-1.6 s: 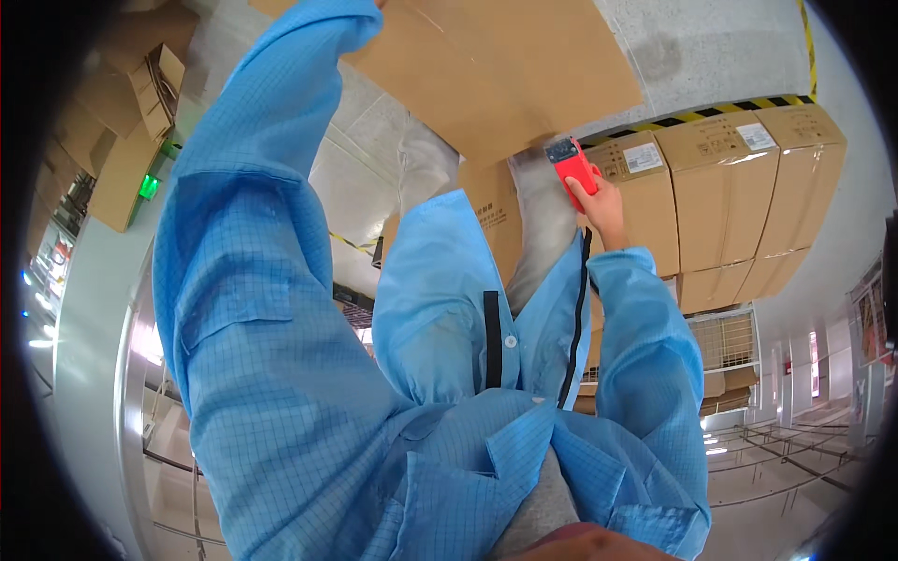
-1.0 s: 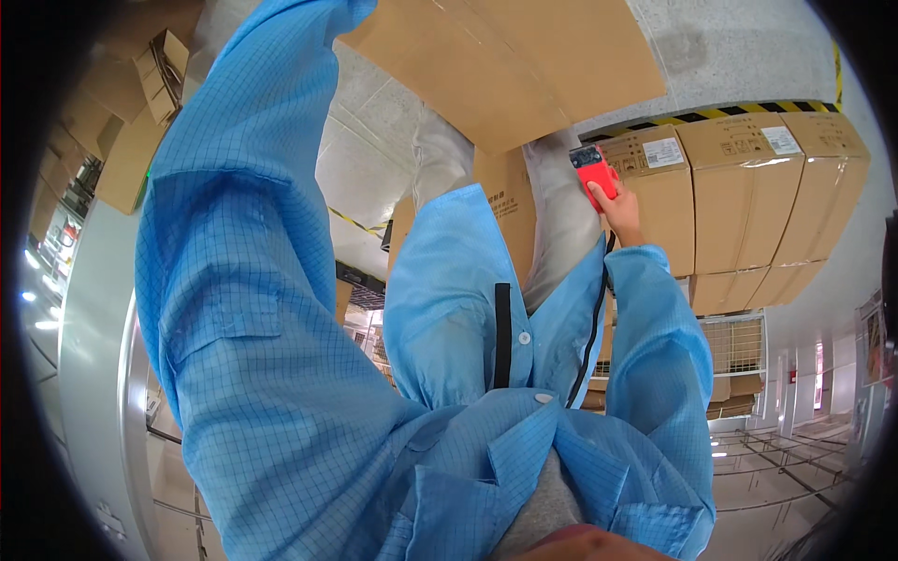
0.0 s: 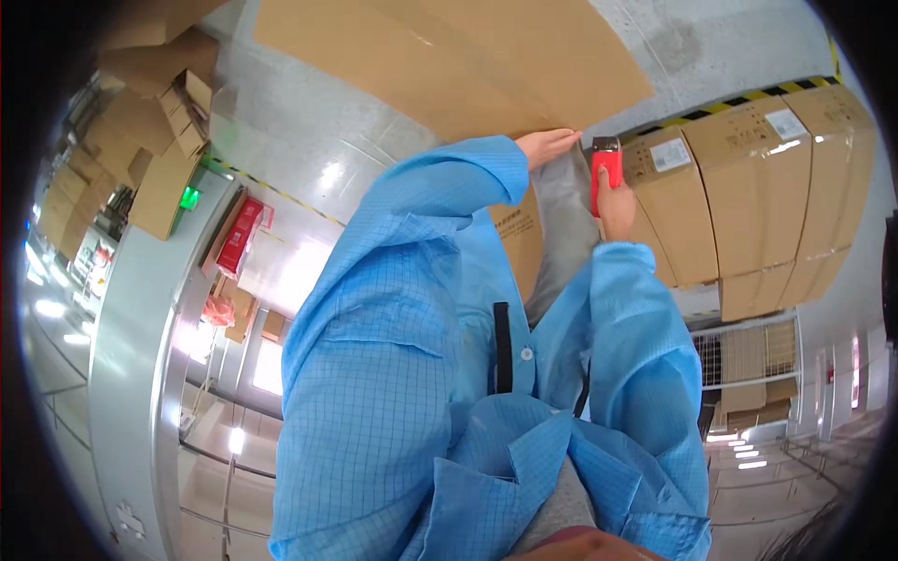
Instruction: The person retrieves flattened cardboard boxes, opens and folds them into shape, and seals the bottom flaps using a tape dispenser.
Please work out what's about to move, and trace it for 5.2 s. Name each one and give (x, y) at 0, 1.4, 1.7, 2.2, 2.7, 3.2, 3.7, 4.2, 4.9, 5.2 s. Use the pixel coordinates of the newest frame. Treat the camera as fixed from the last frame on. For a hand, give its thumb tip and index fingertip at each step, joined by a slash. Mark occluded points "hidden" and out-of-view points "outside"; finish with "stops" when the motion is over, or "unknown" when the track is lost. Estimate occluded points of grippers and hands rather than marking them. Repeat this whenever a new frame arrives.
red tape dispenser: (606, 168) (360, 45) (301, 18) outside hidden hidden outside (492, 11) (551, 117) (536, 138)
brown cardboard box: (456, 59) (350, 24) stops
left hand: (538, 146)/(566, 140) (296, 81)/(305, 66) (258, 64)/(261, 59) (217, 83)/(222, 77) (241, 71)/(247, 67) (270, 45)/(281, 37) (263, 14)/(262, 10) (336, 52)/(314, 25) (465, 132)/(474, 105) (463, 144)/(475, 130)
right hand: (596, 167)/(606, 186) (317, 63)/(343, 26) (252, 37)/(274, 0) outside unknown

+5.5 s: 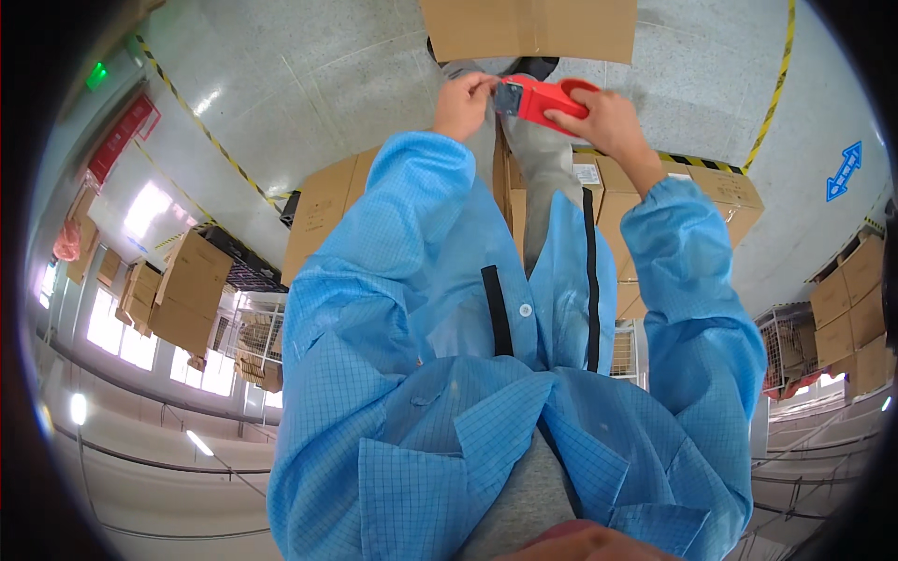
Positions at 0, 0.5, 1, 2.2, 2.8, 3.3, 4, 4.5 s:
red tape dispenser: (542, 101) (681, 99) (672, 89) (687, 53) (596, 26) stops
left hand: (493, 87)/(498, 84) (378, 73)/(382, 73) (423, 63)/(420, 67) (469, 52)/(458, 51) (465, 52)/(459, 50) (461, 60)/(454, 59) (457, 36)/(468, 49) (449, 35)/(451, 42)
right hand: (554, 114)/(572, 95) (686, 106)/(699, 100) (677, 89)/(693, 89) (669, 61)/(682, 70) (630, 57)/(644, 60) (582, 81)/(573, 93) (525, 37)/(521, 49) (614, 70)/(603, 56)

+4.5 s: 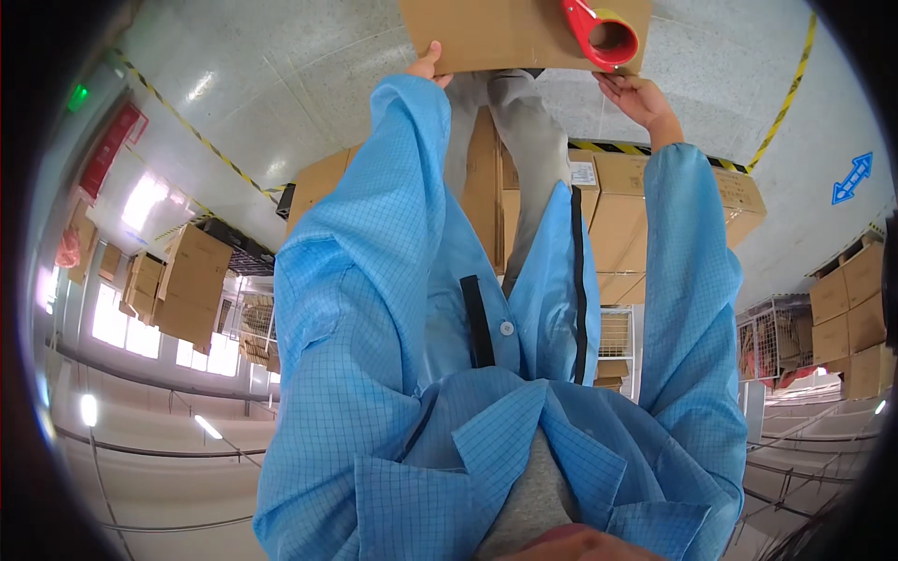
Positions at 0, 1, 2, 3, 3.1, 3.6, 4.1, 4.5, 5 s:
red tape dispenser: (600, 34) (600, 34) (600, 34) (600, 34) (600, 34) (600, 34) (600, 34) (606, 116) (776, 74)
brown cardboard box: (526, 31) outside outside outside outside hidden outside outside outside

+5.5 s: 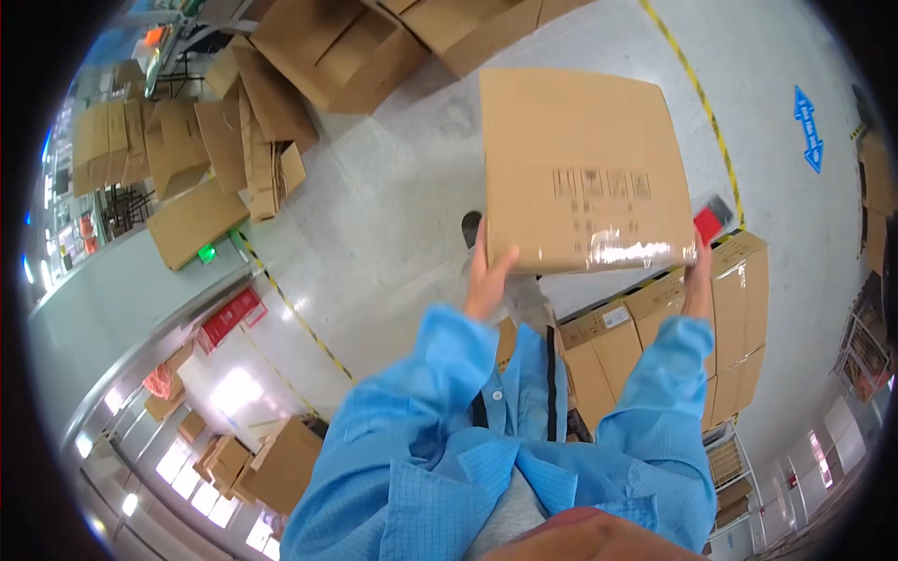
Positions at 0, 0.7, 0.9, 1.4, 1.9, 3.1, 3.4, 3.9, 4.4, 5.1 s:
red tape dispenser: (710, 220) (612, 369) (560, 385) (554, 376) hidden (429, 466) (442, 453) (439, 449) (443, 457) (427, 448)
brown cardboard box: (582, 175) (473, 233) stops
brown cardboard box: hidden hidden hidden hidden hidden (458, 437) (458, 437) (458, 437) (457, 437) (413, 417)
left hand: (520, 248)/(498, 217) (497, 327)/(499, 334) (409, 553)/(461, 532) outside outside outside (399, 527)/(394, 524) (458, 427)/(459, 410) (461, 420)/(466, 402) (393, 402)/(397, 398)
right hand: (701, 232)/(695, 223) (602, 363)/(615, 359) (550, 371)/(558, 367) (539, 375)/(536, 372) (494, 360)/(493, 356) (427, 441)/(437, 449) (439, 431)/(445, 438) (431, 430)/(441, 435) (435, 439)/(446, 439) (407, 427)/(428, 428)

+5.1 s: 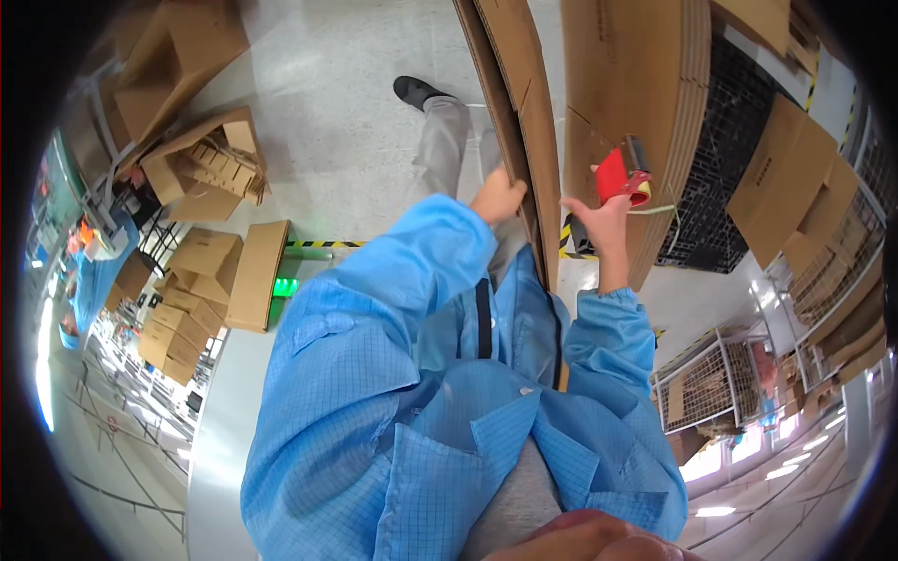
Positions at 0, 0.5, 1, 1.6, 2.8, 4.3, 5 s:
red tape dispenser: (622, 174) (443, 133) outside outside (234, 47) (329, 87) (228, 183)
brown cardboard box: (519, 119) (262, 107) (210, 140) (250, 136) (308, 175) (363, 151) (347, 160)
left hand: (519, 181)/(523, 175) (387, 158)/(398, 151) (308, 167)/(318, 158) (297, 223)/(279, 231) (439, 246)/(433, 243) (396, 176)/(399, 191) (374, 161)/(377, 184)
right hand: (573, 194)/(606, 168) (425, 201)/(433, 133) (298, 22)/(303, 1) outside (256, 62)/(244, 29) (334, 79)/(328, 89) (250, 177)/(249, 181)

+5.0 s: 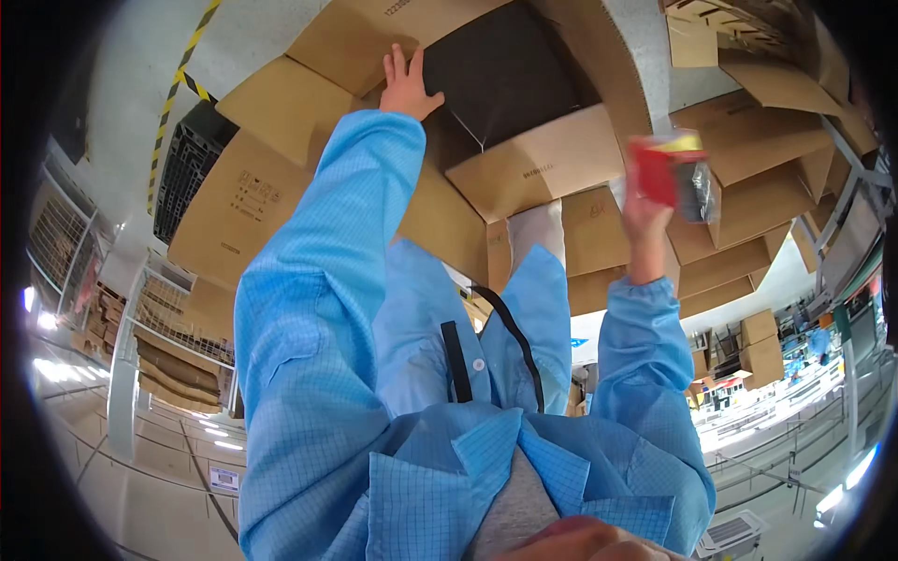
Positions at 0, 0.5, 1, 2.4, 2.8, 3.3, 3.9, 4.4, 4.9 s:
red tape dispenser: (669, 171) (546, 127) (558, 85) (617, 97) (476, 120) (480, 129) (485, 121) (504, 161) (489, 152)
brown cardboard box: (470, 126) (417, 129) (445, 109) (468, 124) stops
left hand: (438, 92)/(417, 48) (366, 83)/(351, 58) outside (428, 35)/(388, 2) (425, 35)/outside (450, 77)/(450, 63) (427, 53)/(430, 56) outside outside
right hand: (627, 156)/(639, 135) (522, 127)/(538, 111) (538, 111)/(540, 92) (602, 99)/(600, 101) (475, 124)/(483, 130) (475, 137)/(480, 141) (470, 132)/(481, 141) (498, 165)/(505, 173) (485, 155)/(493, 162)

